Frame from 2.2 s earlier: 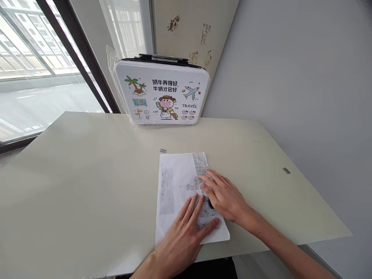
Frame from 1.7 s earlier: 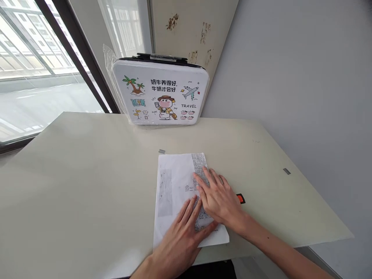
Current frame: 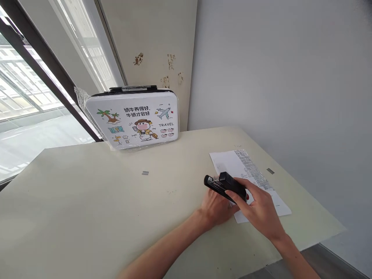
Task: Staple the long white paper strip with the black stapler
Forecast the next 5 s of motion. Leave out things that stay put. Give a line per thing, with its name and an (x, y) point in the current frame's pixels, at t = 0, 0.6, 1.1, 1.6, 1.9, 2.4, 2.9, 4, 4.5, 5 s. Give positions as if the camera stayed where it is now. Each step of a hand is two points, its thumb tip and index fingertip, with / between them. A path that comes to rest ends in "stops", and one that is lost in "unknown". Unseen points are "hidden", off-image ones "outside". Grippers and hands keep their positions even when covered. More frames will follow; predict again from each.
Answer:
black stapler: (226, 188) (187, 179) (176, 185) (176, 185) (177, 186) (169, 196) (172, 191) (177, 180) (175, 178) (150, 161)
strip of silver staples: hidden hidden hidden (152, 190) (152, 187) hidden hidden (143, 192) (146, 191) (149, 190)
left hand: (242, 202)/(245, 194) (161, 187)/(159, 193) (152, 181)/(151, 190) (129, 175)/(135, 178) (139, 175)/(145, 175) (146, 182)/(155, 181) (148, 183)/(156, 180) (155, 189)/(153, 174) (157, 190)/(161, 180) (146, 183)/(154, 179)
right hand: (230, 190)/(229, 183) (187, 181)/(186, 175) (187, 176)/(181, 176) (187, 175)/(182, 176) (178, 189)/(177, 184) (173, 200)/(162, 202) (176, 196)/(165, 199) (184, 185)/(176, 180) (176, 182)/(175, 174) (152, 163)/(150, 156)

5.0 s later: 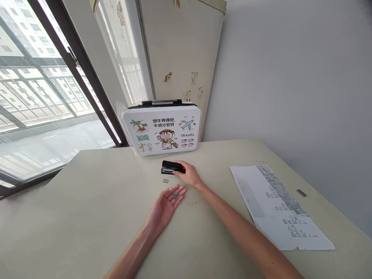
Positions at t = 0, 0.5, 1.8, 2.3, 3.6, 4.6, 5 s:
long white paper strip: (276, 205) (276, 205) (276, 205) (276, 205) (274, 207) (171, 227) (161, 231)
strip of silver staples: (176, 196) (176, 197) (287, 194) (306, 204) stops
left hand: (170, 189)/(178, 186) (169, 188)/(179, 185) (177, 189)/(182, 190) (178, 190)/(174, 202) (177, 192)/(178, 200) (178, 227)/(183, 204) (173, 231)/(177, 206)
right hand: (175, 170)/(173, 162) (176, 200)/(175, 195) (286, 198)/(285, 195) (218, 235)/(210, 226) (259, 223)/(258, 201) unknown

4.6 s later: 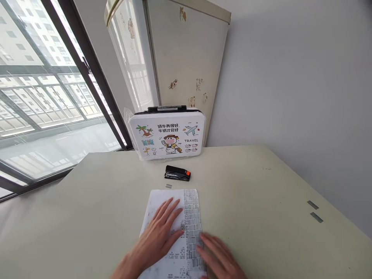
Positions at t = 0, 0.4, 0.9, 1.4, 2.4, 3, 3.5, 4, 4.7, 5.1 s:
long white paper strip: (173, 234) (164, 238) stops
black stapler: (178, 174) (177, 174) (200, 183) (217, 216) stops
strip of silver staples: (169, 186) (169, 186) (169, 186) (167, 185) hidden hidden (169, 217) (173, 208) (181, 215) (181, 213)

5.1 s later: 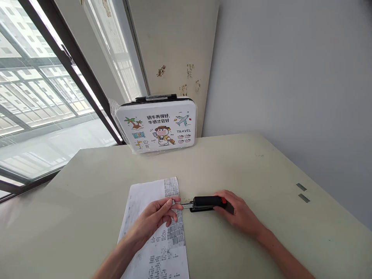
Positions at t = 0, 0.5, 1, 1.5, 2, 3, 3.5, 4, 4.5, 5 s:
long white paper strip: (155, 229) (155, 229) (155, 229) (155, 229) (155, 229) (155, 229) (154, 234) (161, 233) (169, 232) (169, 229)
black stapler: (210, 204) (210, 204) (211, 203) (211, 204) (211, 203) (210, 204) (210, 208) (217, 222) (216, 223) (207, 226)
strip of silver staples: (173, 203) (175, 203) (183, 205) (185, 205) (184, 206) hidden hidden hidden hidden hidden
left hand: (173, 200)/(181, 200) (178, 203)/(180, 203) (184, 206)/(186, 204) (186, 207)/(187, 203) (183, 209)/(184, 203) (196, 205)/(192, 203) outside/(167, 242) unknown
right hand: (217, 206)/(213, 200) (216, 206)/(213, 201) (216, 206)/(213, 200) (216, 206)/(213, 200) (217, 206)/(213, 199) (216, 206)/(212, 200) (217, 210)/(213, 203) (223, 225)/(218, 217) (220, 212)/(213, 203) (193, 203)/(191, 194)

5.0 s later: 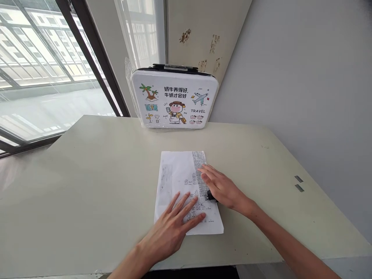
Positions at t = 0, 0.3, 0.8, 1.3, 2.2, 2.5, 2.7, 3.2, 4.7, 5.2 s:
long white paper strip: (187, 191) (187, 191) (187, 191) (187, 191) (187, 191) (182, 194) (181, 194) (240, 181) (261, 180) (261, 180)
black stapler: (213, 195) (211, 196) (210, 197) (220, 197) (220, 197) (235, 193) (249, 196) (259, 191) (194, 160) (194, 161)
left hand: (176, 223)/(206, 215) (180, 222)/(208, 215) (180, 223)/(207, 215) (181, 224)/(207, 215) (179, 238)/(195, 218) (160, 223)/(166, 198) (154, 221)/(162, 196) (224, 202)/(223, 181) (165, 151)/(166, 152) (156, 147)/(160, 149)
right hand: (203, 175)/(198, 169) (202, 177)/(198, 170) (199, 179)/(197, 171) (201, 180)/(196, 170) (216, 202)/(211, 192) (240, 198)/(236, 189) (253, 201)/(251, 192) (267, 195)/(264, 188) (209, 154)/(201, 154) (209, 154)/(201, 155)

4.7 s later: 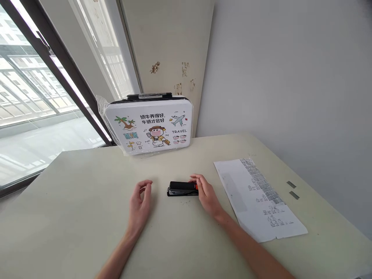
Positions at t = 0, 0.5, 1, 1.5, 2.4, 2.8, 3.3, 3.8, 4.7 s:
black stapler: (183, 188) (183, 189) (183, 189) (183, 189) (176, 200) (181, 192) (184, 187) (174, 177) (162, 169)
strip of silver staples: hidden hidden (160, 190) (160, 189) (153, 194) (150, 196) hidden hidden (186, 202)
left hand: (150, 184)/(152, 184) (139, 182)/(145, 182) (137, 183)/(144, 182) (139, 182)/(146, 181) (152, 189)/(162, 185) (150, 187)/(155, 188) (167, 199)/(165, 182) (155, 189)/(161, 189) (160, 189)/(176, 189)
right hand: (197, 179)/(190, 178) (198, 179)/(190, 180) (197, 180)/(190, 181) (185, 192)/(185, 185) (180, 206)/(170, 209) (188, 196)/(178, 195) (186, 192)/(185, 183) (174, 180)/(174, 172) (188, 206)/(184, 198)

